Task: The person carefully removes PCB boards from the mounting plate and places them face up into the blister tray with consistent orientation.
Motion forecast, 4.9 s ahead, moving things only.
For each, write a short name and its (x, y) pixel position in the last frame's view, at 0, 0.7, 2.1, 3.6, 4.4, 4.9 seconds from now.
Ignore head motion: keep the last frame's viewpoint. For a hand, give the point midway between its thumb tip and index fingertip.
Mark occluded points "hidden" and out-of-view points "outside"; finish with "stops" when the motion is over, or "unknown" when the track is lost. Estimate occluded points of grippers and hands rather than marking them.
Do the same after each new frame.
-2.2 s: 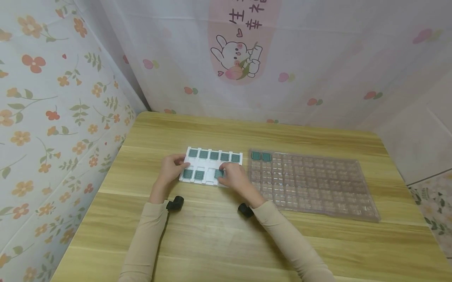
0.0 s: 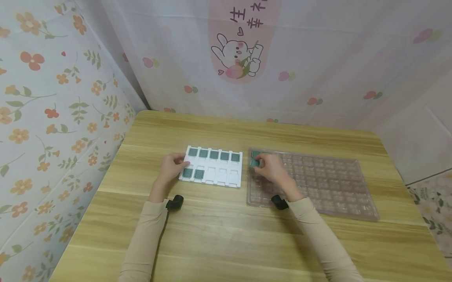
small green square PCB: (255, 163) (269, 159) (276, 156) stops
right hand: (257, 164) (272, 160) (280, 156) (279, 157) (276, 158) (273, 159)

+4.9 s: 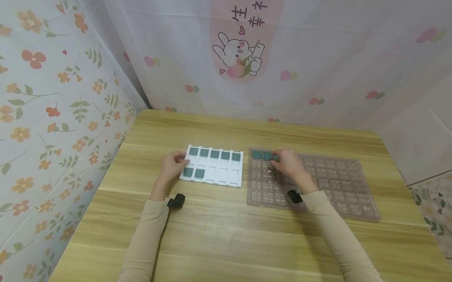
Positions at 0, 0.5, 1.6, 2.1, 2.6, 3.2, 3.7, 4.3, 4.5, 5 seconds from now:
right hand: (274, 159) (269, 161) (257, 166) (249, 167) (240, 167) (231, 169) (223, 171) (211, 173) (207, 174) (201, 174)

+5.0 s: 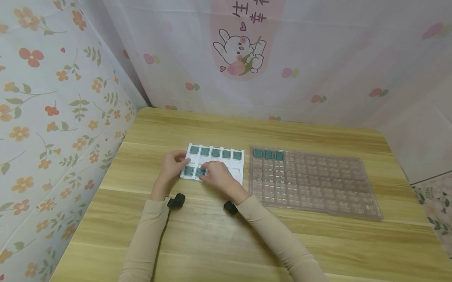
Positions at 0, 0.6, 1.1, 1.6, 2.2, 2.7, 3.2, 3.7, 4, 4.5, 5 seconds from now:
small green square PCB: (201, 172) (201, 171) (201, 172) (204, 171) (215, 166) (224, 164) (233, 163) (243, 161) (251, 161) (257, 161) (257, 161)
right hand: (202, 173) (203, 173) (202, 173) (205, 172) (217, 167) (227, 165) (235, 164) (246, 162) (254, 162) (260, 163) (260, 162)

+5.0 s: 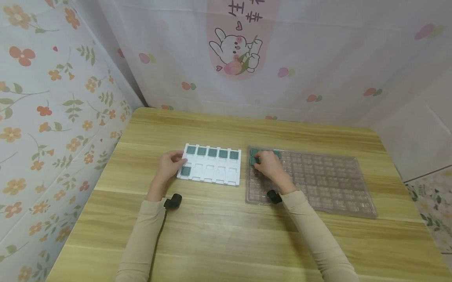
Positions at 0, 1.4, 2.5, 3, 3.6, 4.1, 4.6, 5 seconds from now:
right hand: (257, 161) (255, 162) (243, 164) (234, 166) (220, 166) (211, 167) (201, 169) (197, 170)

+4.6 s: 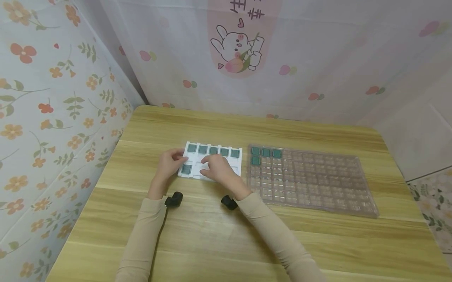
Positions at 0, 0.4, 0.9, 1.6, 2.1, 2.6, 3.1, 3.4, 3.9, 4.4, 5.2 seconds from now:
small green square PCB: (186, 168) (186, 168) (186, 168) (186, 168) (186, 168) (187, 169) (189, 168) (193, 168) (200, 166) (207, 164) (221, 162)
right hand: (202, 167) (198, 169) (193, 169) (190, 170) (190, 170) (191, 171) (195, 172) (197, 172) (204, 167) (210, 166) (225, 162)

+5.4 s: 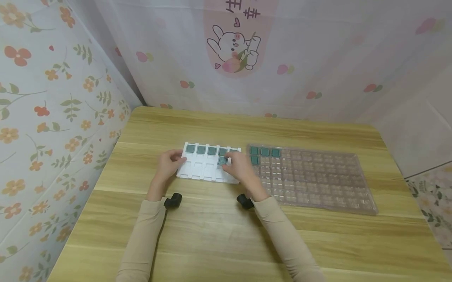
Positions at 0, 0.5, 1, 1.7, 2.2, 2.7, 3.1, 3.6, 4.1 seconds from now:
small green square PCB: (222, 161) (232, 160) (241, 158) (251, 159) (259, 159) (263, 158) stops
right hand: (226, 162) (234, 161) (244, 160) (254, 160) (263, 161) (268, 161) stops

